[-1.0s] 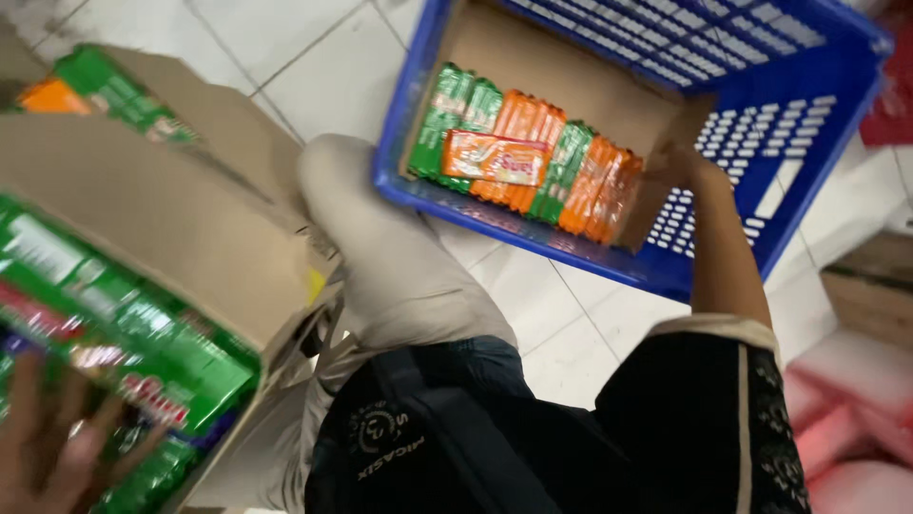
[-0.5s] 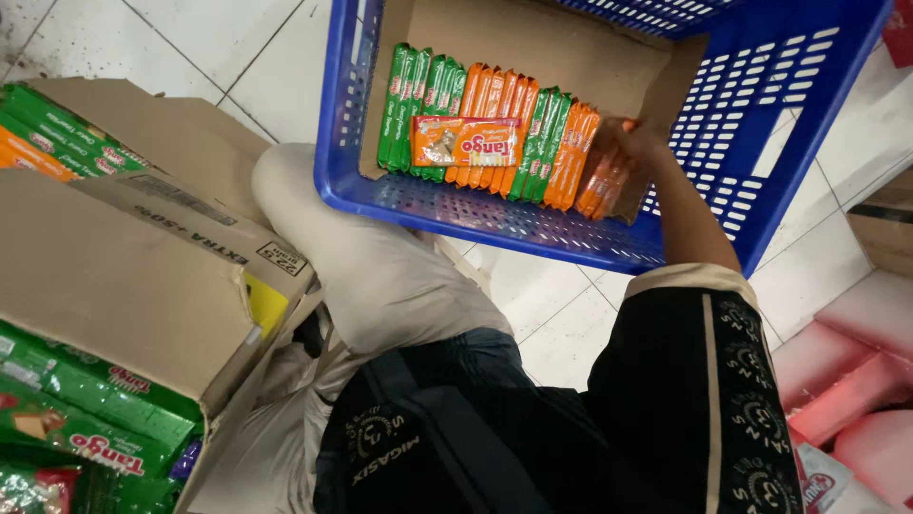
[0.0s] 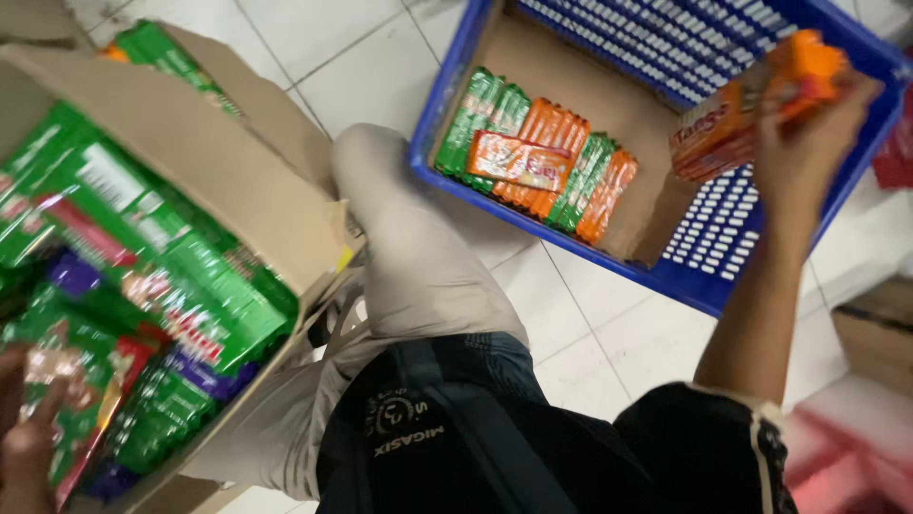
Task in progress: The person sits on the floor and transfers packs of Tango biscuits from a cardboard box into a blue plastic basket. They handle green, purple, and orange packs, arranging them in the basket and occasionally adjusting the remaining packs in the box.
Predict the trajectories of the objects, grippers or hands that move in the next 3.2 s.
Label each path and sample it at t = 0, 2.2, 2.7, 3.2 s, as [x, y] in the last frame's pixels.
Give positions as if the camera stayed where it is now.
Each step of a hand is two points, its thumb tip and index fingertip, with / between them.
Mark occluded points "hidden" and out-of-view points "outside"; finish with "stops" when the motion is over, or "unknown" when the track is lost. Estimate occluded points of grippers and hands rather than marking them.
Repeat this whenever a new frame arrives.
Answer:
orange Tango packs bunch: [606, 196] [605, 205] [621, 196] [787, 35]
right hand: [774, 108]/[835, 84] [597, 189]/[632, 167] [625, 175]/[652, 165] [800, 59]/outside

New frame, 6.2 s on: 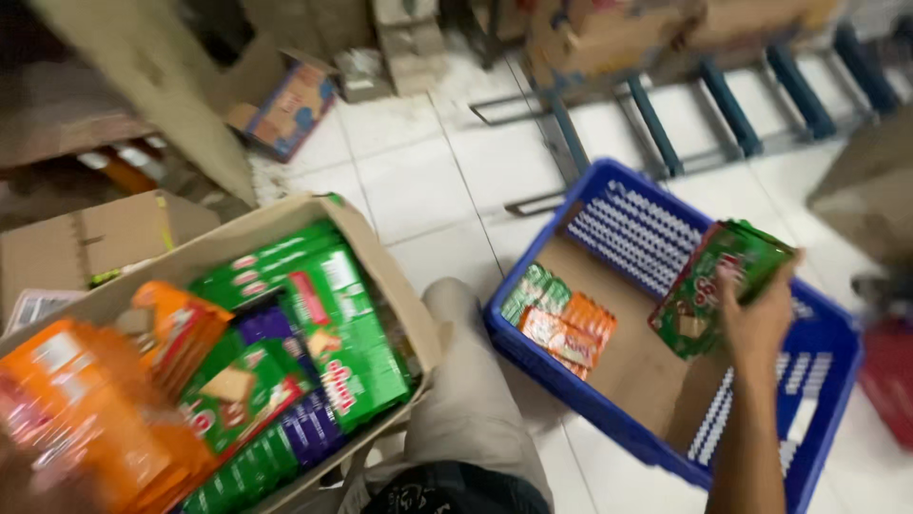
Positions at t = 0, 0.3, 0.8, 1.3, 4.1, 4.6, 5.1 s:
green Tango packs bunch: [718, 288] [591, 294] [184, 382] [202, 382] hidden [264, 354] [211, 370]
orange Tango packs bunch: [588, 321] hidden hidden hidden [642, 324] [731, 246] [395, 313]
left hand: [47, 423]/[92, 400] [242, 437]/[217, 398] [251, 451]/[201, 368] [265, 419]/[196, 383] unknown
right hand: [723, 278]/[805, 258] [655, 253]/[668, 226] [250, 307]/[289, 246] [247, 323]/[247, 279] [632, 319]/[667, 307] [733, 276]/[755, 258] [455, 363]/[439, 374]

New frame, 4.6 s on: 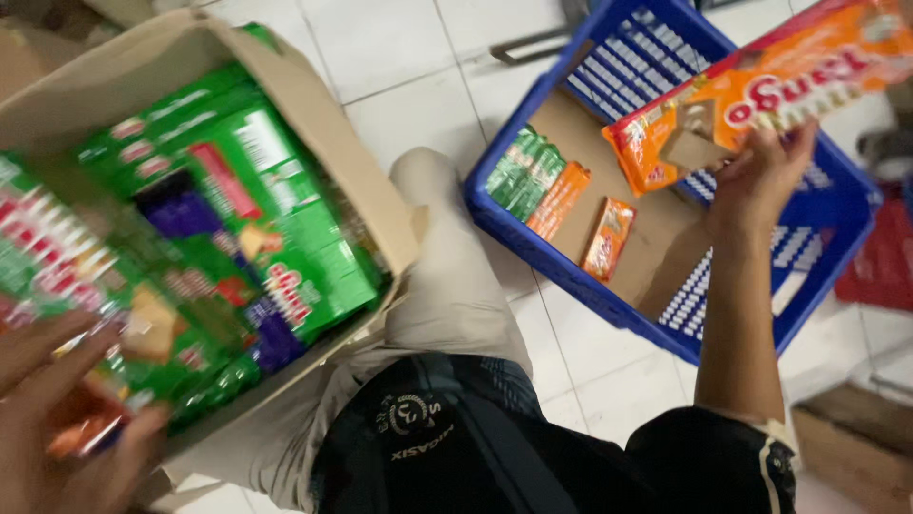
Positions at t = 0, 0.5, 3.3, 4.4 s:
green Tango packs bunch: [78, 286] outside [32, 289] outside
orange Tango packs bunch: [756, 97] [226, 235] [244, 214] [244, 214]
orange Tango packs bunch: [558, 200] hidden [821, 47] outside
left hand: [165, 413]/[105, 339] [24, 443]/[16, 215] [132, 368]/[81, 300] [50, 494]/outside
right hand: [747, 140]/[783, 114] [345, 299]/[310, 325] [720, 151]/[765, 142] [5, 340]/outside

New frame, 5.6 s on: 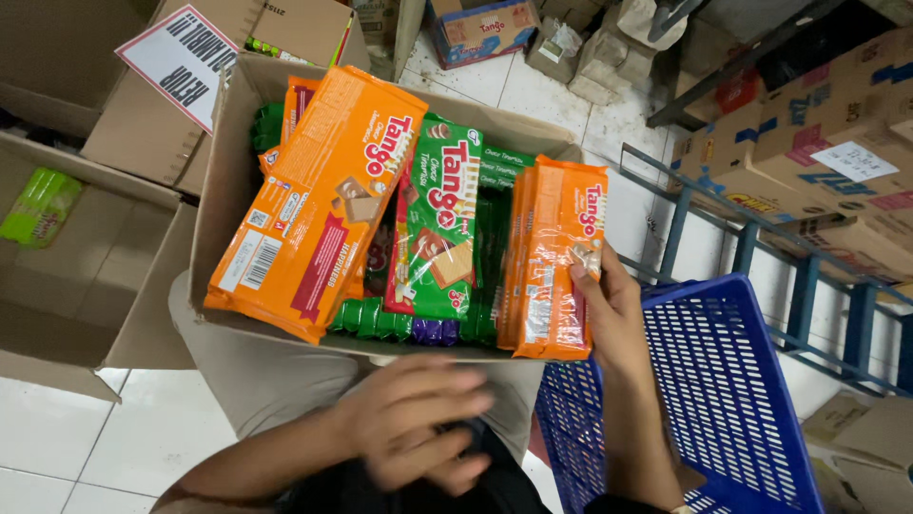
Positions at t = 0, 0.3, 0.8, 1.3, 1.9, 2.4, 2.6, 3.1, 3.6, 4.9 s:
orange Tango packs bunch: [556, 257] [549, 264] [586, 262] [581, 277] [530, 119] [494, 117] [494, 125] [478, 129] [478, 132] [498, 152]
left hand: [487, 480]/[468, 448] [560, 412]/[547, 295] [560, 386]/[551, 274] [471, 290]/[500, 274] [456, 338]/[484, 250] [425, 326]/[454, 256] [413, 333]/[446, 261] [382, 335]/[432, 271] [368, 332]/[416, 284] [368, 340]/[422, 283]
right hand: [578, 274]/[573, 246] [568, 281]/[568, 238] [703, 316]/[672, 246] [636, 330]/[619, 221] [542, 175]/[582, 102] [510, 173]/[540, 108] [509, 182]/[540, 121] [505, 183]/[524, 125] [511, 184]/[523, 110] [531, 188]/[571, 155]

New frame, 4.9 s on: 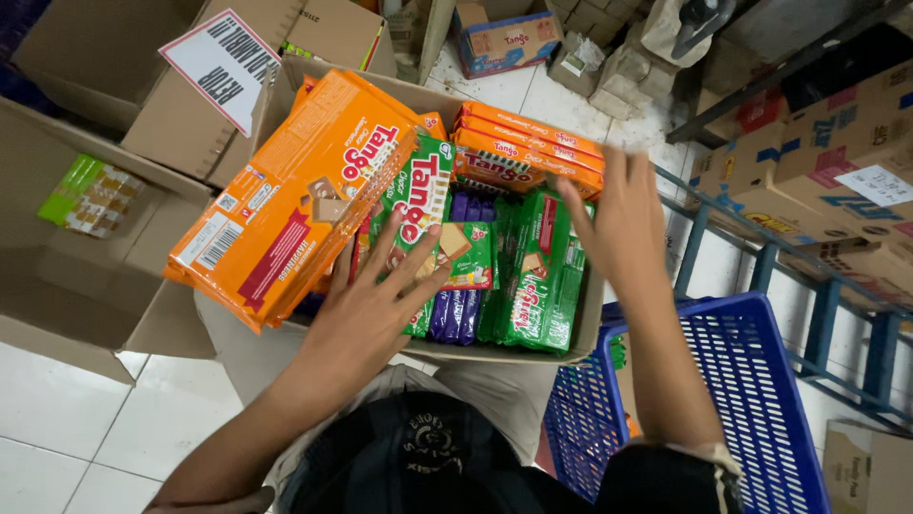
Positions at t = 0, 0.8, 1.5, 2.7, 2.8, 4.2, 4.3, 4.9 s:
green Tango packs bunch: [414, 207] [414, 207] [414, 207] [414, 207] [414, 207] [414, 207] [414, 207] [397, 233]
green Tango packs bunch: [545, 274] [559, 271] [592, 252] [625, 317] [618, 314] [565, 255] [563, 254] [550, 239]
left hand: [396, 329]/[452, 275] [465, 369]/[473, 252] [602, 360]/[547, 241] [555, 266]/[557, 222] [554, 261]/[545, 215] [439, 362]/[440, 287] [421, 355]/[439, 287] [432, 360]/[382, 305]
right hand: [562, 189]/[602, 158] [576, 299]/[587, 241] [618, 290]/[595, 256] [698, 371]/[630, 240] [640, 359]/[620, 229] [542, 287]/[604, 229] [543, 287]/[604, 231] [420, 306]/[441, 267]

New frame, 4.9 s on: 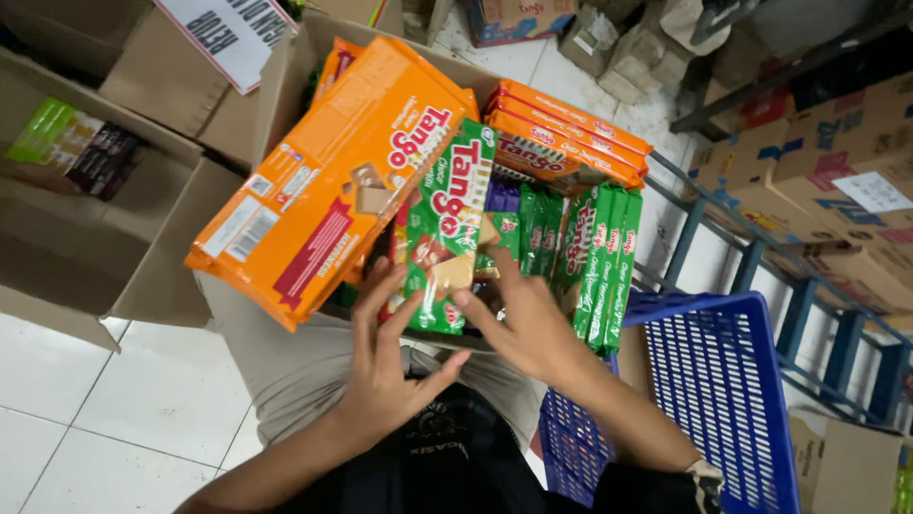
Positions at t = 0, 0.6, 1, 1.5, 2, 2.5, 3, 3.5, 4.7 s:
green Tango packs bunch: [445, 226] [525, 235] [591, 250] [601, 269] [557, 247] [553, 255] [556, 250] [548, 285] [548, 285]
orange Tango packs bunch: [331, 178] [331, 178] [331, 178] [331, 178] [331, 178] [331, 178] [331, 178] [331, 178] [239, 284]
left hand: [470, 359]/[424, 301] [508, 324]/[467, 238] [576, 284]/[540, 182] [533, 297]/[508, 226] [463, 289]/[486, 224] [465, 289]/[489, 222] [454, 283]/[485, 209] [472, 241]/[482, 196] [267, 302]/[258, 241]
right hand: [456, 301]/[473, 259] [566, 313]/[564, 270] [593, 358]/[640, 269] [612, 281]/[660, 202] [545, 264]/[588, 199] [533, 274]/[579, 219] [518, 259]/[577, 224] [489, 269]/[511, 167] [478, 281]/[480, 209]

